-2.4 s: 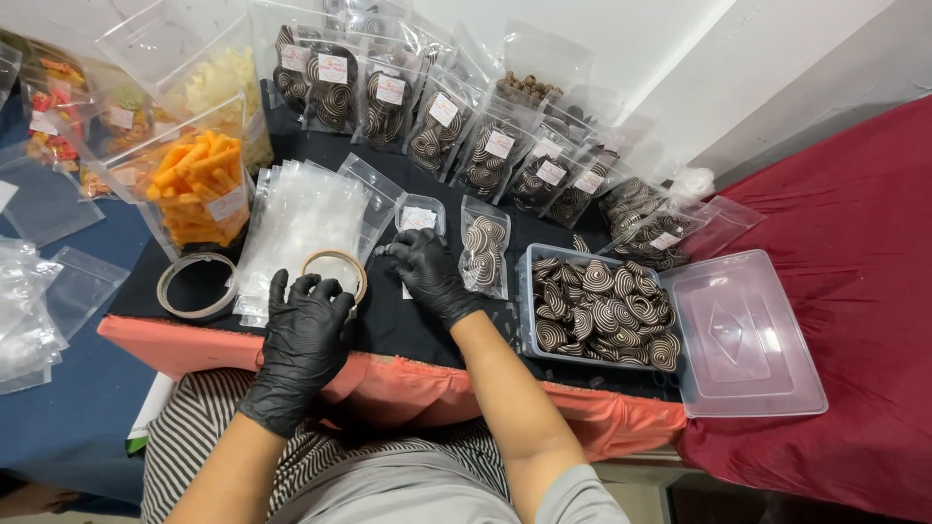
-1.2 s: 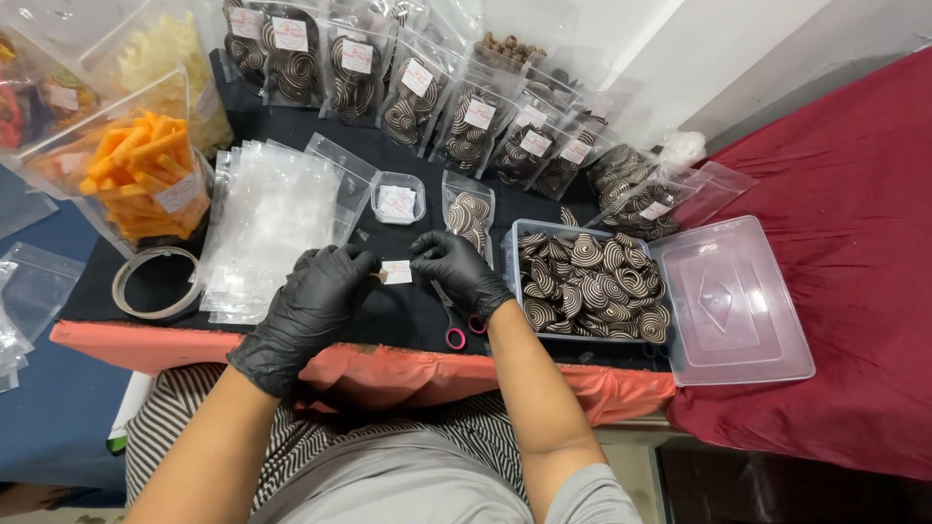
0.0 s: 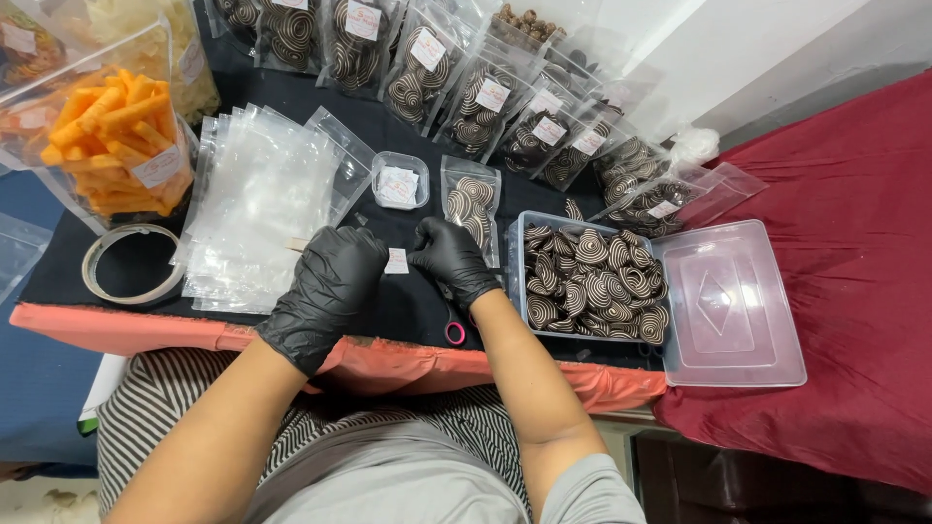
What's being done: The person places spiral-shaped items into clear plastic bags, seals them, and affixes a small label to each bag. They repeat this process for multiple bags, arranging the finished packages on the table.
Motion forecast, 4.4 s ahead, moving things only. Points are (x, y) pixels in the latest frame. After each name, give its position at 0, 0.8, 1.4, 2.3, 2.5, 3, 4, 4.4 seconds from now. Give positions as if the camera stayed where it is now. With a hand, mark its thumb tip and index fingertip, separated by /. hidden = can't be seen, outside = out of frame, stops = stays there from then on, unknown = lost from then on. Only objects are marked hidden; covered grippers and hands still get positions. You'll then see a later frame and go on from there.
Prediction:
pink-handled scissors: (453, 311) (453, 311) (453, 311) (413, 316) (399, 304) (390, 299) (398, 291) (400, 293)
left hand: (402, 270)/(394, 243) (367, 272)/(357, 248) (378, 285)/(365, 262) (387, 274)/(372, 255) (391, 264)/(373, 247) (398, 247)/(376, 233) (340, 257)/(327, 256) (350, 275)/(354, 257)
right hand: (409, 261)/(417, 245) (382, 277)/(377, 266) (382, 285)/(384, 266) (412, 317)/(401, 345) (402, 294)/(387, 329) (394, 288)/(386, 323) (398, 285)/(395, 317) (399, 292)/(398, 321)

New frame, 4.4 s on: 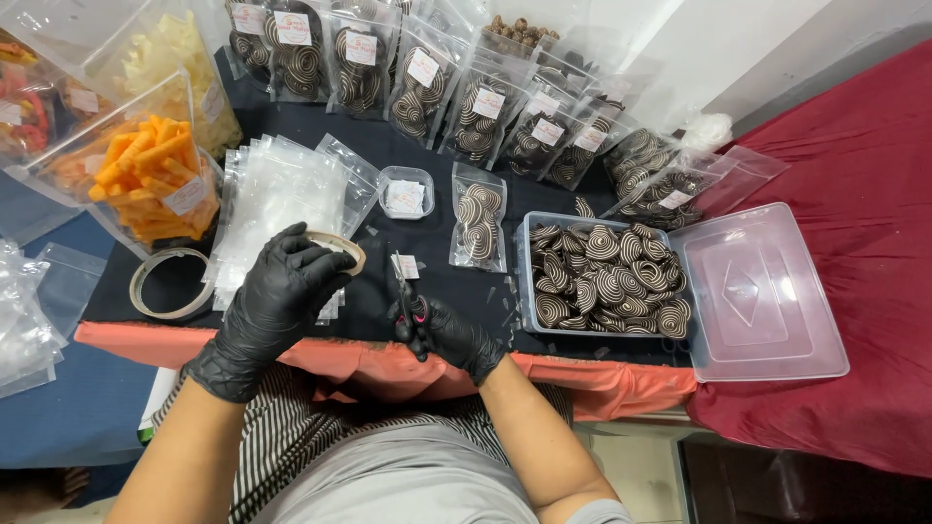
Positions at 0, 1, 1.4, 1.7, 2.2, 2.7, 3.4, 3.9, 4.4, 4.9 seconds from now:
tan tape roll: (328, 255) (306, 260) stops
small white label: (405, 266) (400, 291) (421, 287) (426, 263) (434, 274) (496, 279) (554, 277) (512, 247) (511, 246) (518, 251)
pink-handled scissors: (406, 295) (405, 325) (397, 363) (428, 298) stops
clear zip bag full of spiral snacks: (478, 218) (478, 218) (478, 218) (478, 218) (478, 218) (478, 218) (478, 218) (504, 250) (505, 254) (513, 264)
left hand: (352, 279)/(354, 262) (425, 274)/(388, 258) (421, 284)/(409, 259) (419, 262)/(406, 229) (431, 268)/(419, 236) (483, 259)/(468, 234) (496, 240)/(466, 210) (515, 283)/(488, 224) (523, 251)/(507, 223) (533, 258)/(520, 238)
right hand: (404, 294)/(405, 322) (396, 351)/(396, 344) (405, 387)/(412, 352) (441, 321)/(452, 295) (425, 318)/(426, 295) (505, 287)/(508, 281) (568, 288)/(569, 288) (523, 259)/(529, 254) (515, 261)/(531, 255) (527, 244)/(541, 236)

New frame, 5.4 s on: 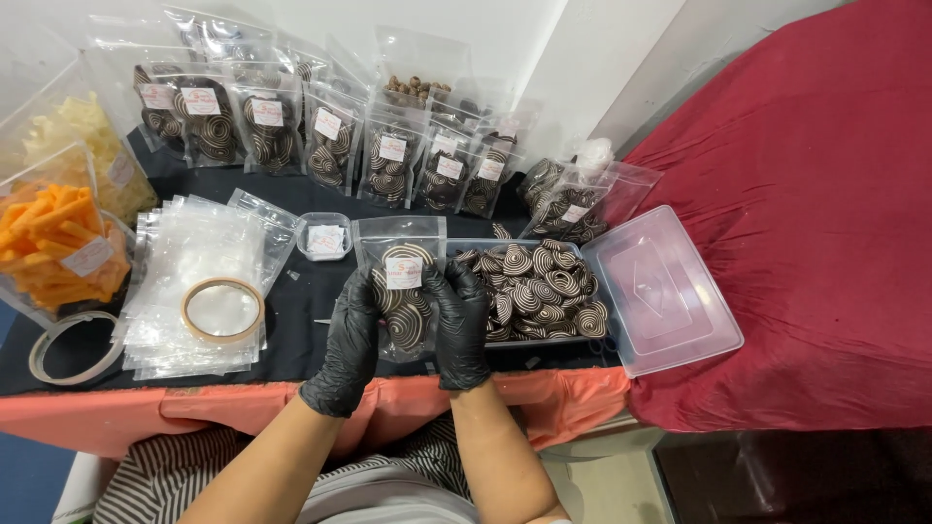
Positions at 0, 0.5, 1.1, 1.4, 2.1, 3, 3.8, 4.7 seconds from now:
tan tape roll: (223, 310) (223, 310) (223, 310) (223, 310) (223, 310) (223, 310) (211, 318) (202, 313)
small white label: (403, 272) (391, 280) (363, 293) (333, 162) (277, 134) stops
clear zip bag full of spiral snacks: (402, 285) (392, 292) (361, 294) (331, 171) (278, 143) stops
clear zip bag: (261, 231) (261, 231) (261, 231) (261, 231) (261, 231) (261, 231) (284, 232) (336, 283)
left hand: (373, 265)/(382, 252) (373, 276)/(378, 265) (322, 281)/(341, 270) (309, 292)/(309, 270) (319, 297)/(322, 278) (320, 308)/(315, 280) (182, 297)/(181, 292) (319, 298)/(304, 268)
right hand: (421, 262)/(422, 259) (427, 277)/(418, 269) (369, 259)/(365, 250) (330, 109)/(326, 102) (281, 97)/(276, 97) (264, 206)/(262, 177) (312, 212)/(317, 210) (385, 288)/(393, 288)

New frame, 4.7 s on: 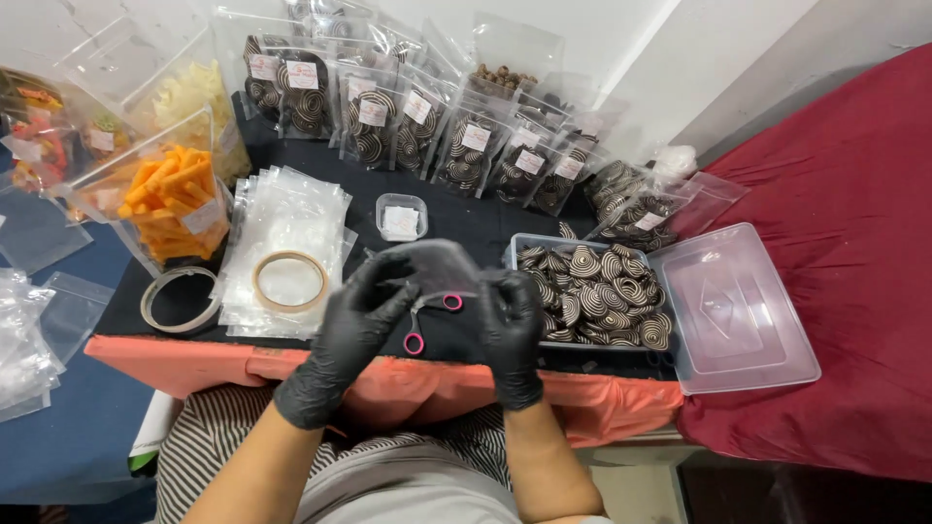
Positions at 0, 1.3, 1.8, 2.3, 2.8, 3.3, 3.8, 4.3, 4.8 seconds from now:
clear zip bag: (434, 271) (445, 287) (466, 273) (445, 265) (467, 257) (469, 269) (491, 262) (481, 287) (457, 286)
left hand: (418, 283)/(406, 252) (461, 304)/(454, 295) (473, 304)/(474, 300) (488, 309)/(482, 291) (491, 292)/(483, 279) (495, 261)/(454, 270) (544, 272)/(475, 257) (441, 244)/(372, 204) (462, 312)/(476, 249)
right hand: (478, 281)/(487, 281) (472, 301)/(466, 307) (470, 322)/(483, 284) (500, 309)/(507, 265) (500, 289)/(495, 260) (501, 302)/(491, 276) (497, 320)/(503, 296) (503, 320)/(494, 309) (555, 294)/(551, 280)

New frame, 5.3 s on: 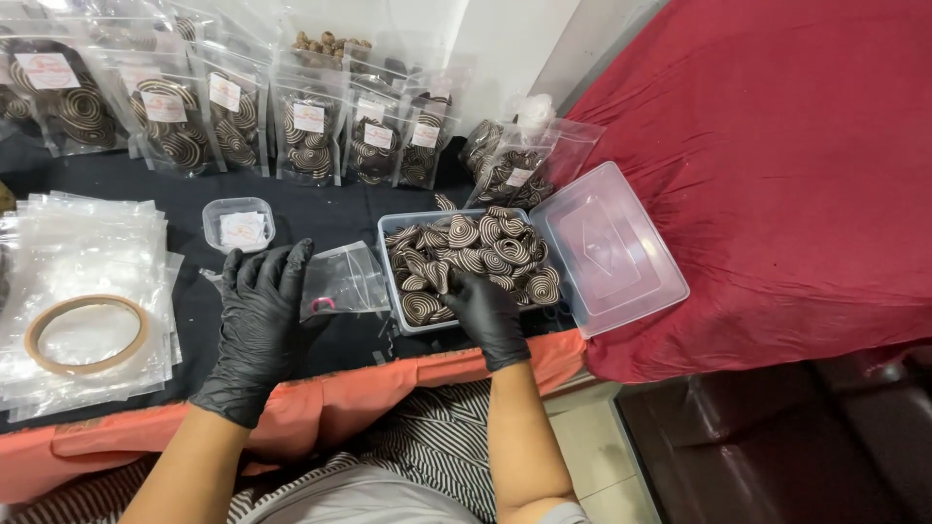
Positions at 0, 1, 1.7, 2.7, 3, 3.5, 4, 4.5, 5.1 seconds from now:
clear zip bag: (309, 282) (314, 277) (314, 279) (329, 280) (335, 284) (344, 274) (326, 271) (319, 267) (334, 268)
brown and cream spiral snack: hidden hidden (471, 240) (375, 274) (353, 290) (306, 285) (289, 289) (281, 286) (290, 291)
brown and cream spiral snack: hidden hidden hidden hidden hidden hidden hidden (440, 224) (397, 252)
left hand: (328, 310)/(308, 237) (336, 310)/(319, 234) (335, 311)/(315, 236) (353, 305)/(330, 237) (358, 312)/(347, 237) (330, 309)/(305, 224) (317, 295)/(296, 236) (306, 305)/(281, 233) (318, 304)/(291, 235)
right hand: (444, 299)/(448, 288) (485, 219)/(486, 202) (476, 243)/(470, 217) (394, 284)/(414, 261) (376, 301)/(382, 287) (379, 295)/(375, 293) (476, 225)/(475, 218) (434, 236)/(435, 229) (418, 257)/(422, 243)

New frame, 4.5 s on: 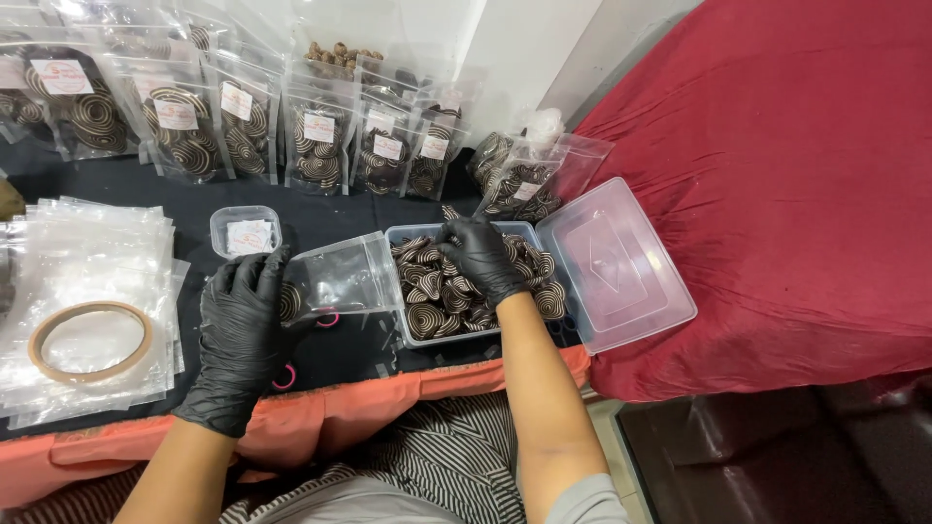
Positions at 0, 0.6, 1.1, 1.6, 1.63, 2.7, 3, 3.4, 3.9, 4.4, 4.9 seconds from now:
clear zip bag: (323, 281) (338, 282) (353, 277) (362, 311) (360, 310) (338, 316) (335, 318) (335, 322) (325, 287) (315, 284) (315, 284)
brown and cream spiral snack: (284, 300) (293, 305) (300, 289) (308, 317) (306, 317) (278, 313) stops
brown and cream spiral snack: (446, 237) (402, 267) (404, 283) (379, 308) (374, 308) (323, 302) (320, 304) (313, 305) (301, 281) stops
brown and cream spiral snack: hidden hidden hidden hidden hidden hidden hidden hidden hidden (442, 249) (409, 259)
left hand: (309, 318)/(286, 246) (321, 318)/(296, 248) (336, 324)/(236, 232) (321, 308)/(316, 292) (324, 309)/(317, 292) (315, 316)/(305, 300) (307, 311)/(302, 295) (310, 315)/(301, 302) (291, 287)/(284, 282) stops
right hand: (439, 250)/(441, 242) (424, 273)/(428, 259) (436, 279)/(439, 272) (396, 315)/(408, 284) (394, 317)/(406, 289) (389, 324)/(387, 322) (388, 335)/(389, 327) (361, 352)/(365, 344) (430, 261)/(426, 245) (441, 248)/(447, 244) (415, 257)/(433, 227)

